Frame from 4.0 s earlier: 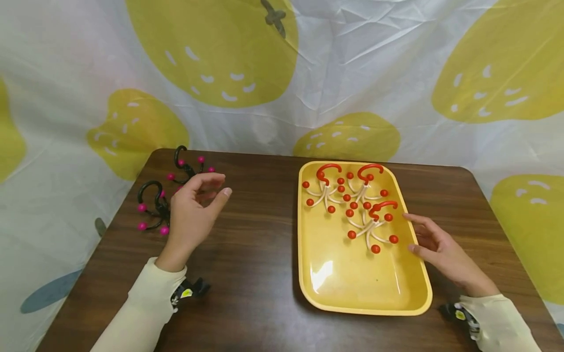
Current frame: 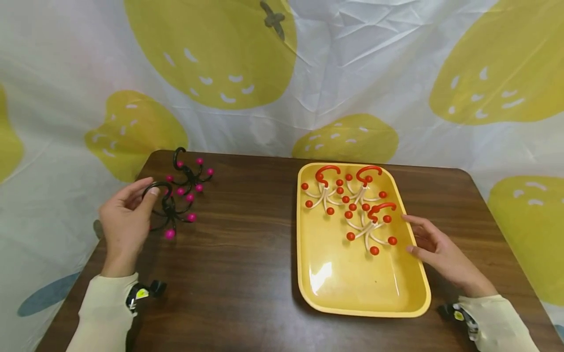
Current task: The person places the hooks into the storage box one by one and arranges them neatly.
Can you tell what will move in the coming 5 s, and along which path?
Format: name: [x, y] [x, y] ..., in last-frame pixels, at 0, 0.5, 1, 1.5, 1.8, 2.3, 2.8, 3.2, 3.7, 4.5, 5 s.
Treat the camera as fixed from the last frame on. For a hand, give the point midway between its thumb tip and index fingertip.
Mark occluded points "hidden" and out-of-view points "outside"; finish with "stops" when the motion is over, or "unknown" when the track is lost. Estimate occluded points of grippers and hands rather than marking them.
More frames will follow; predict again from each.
black hook with pink ball tips: [168, 208] [179, 210] [194, 207] [225, 205] [246, 205] [274, 209] [308, 215] [320, 219] [332, 223] stops
left hand: [165, 183] [177, 182] [193, 179] [226, 175] [250, 176] [284, 179] [319, 188] [337, 194] [345, 198] [341, 204] [341, 203]

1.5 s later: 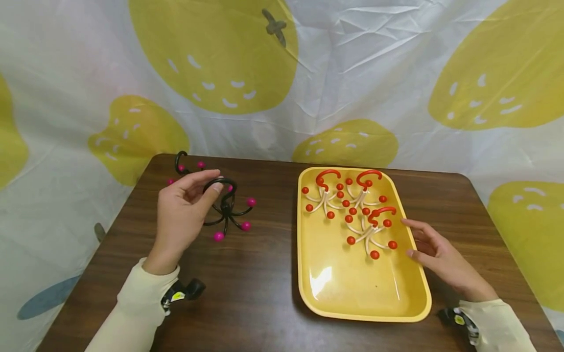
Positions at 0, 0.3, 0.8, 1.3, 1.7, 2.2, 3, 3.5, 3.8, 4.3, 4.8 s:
black hook with pink ball tips: [227, 208] [248, 208] [275, 211] [307, 217] [320, 222] [331, 227] stops
left hand: [228, 179] [251, 180] [285, 182] [320, 192] [338, 198] [346, 202] [342, 208] [341, 206] [338, 204] [321, 194] [305, 191]

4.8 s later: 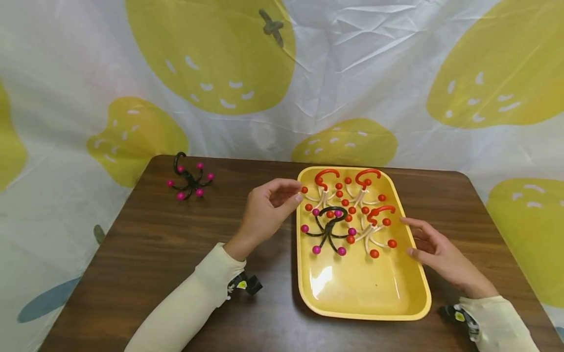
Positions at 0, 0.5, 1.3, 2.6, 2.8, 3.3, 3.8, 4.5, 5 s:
black hook with pink ball tips: [189, 180] [189, 180] [189, 180] [189, 180] [191, 180] [191, 178] [191, 180] [191, 182] [207, 188]
left hand: [304, 190] [273, 181] [217, 169] [184, 161] [185, 161] [186, 160] [183, 161] [184, 162] [197, 164]

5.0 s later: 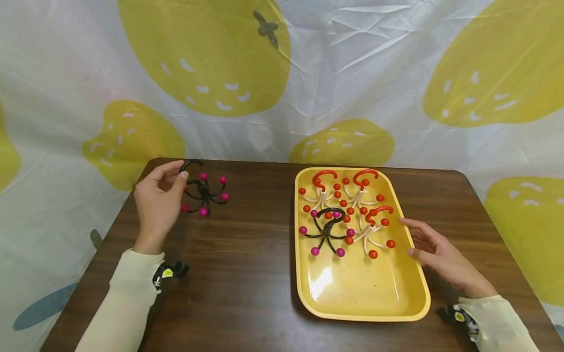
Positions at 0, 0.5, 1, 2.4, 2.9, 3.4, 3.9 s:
black hook with pink ball tips: [204, 191] [222, 197] [251, 213] [344, 255] [366, 260] [378, 267] [381, 273]
left hand: [194, 167] [213, 170] [248, 183] [345, 225] [370, 233] [382, 240] [388, 249]

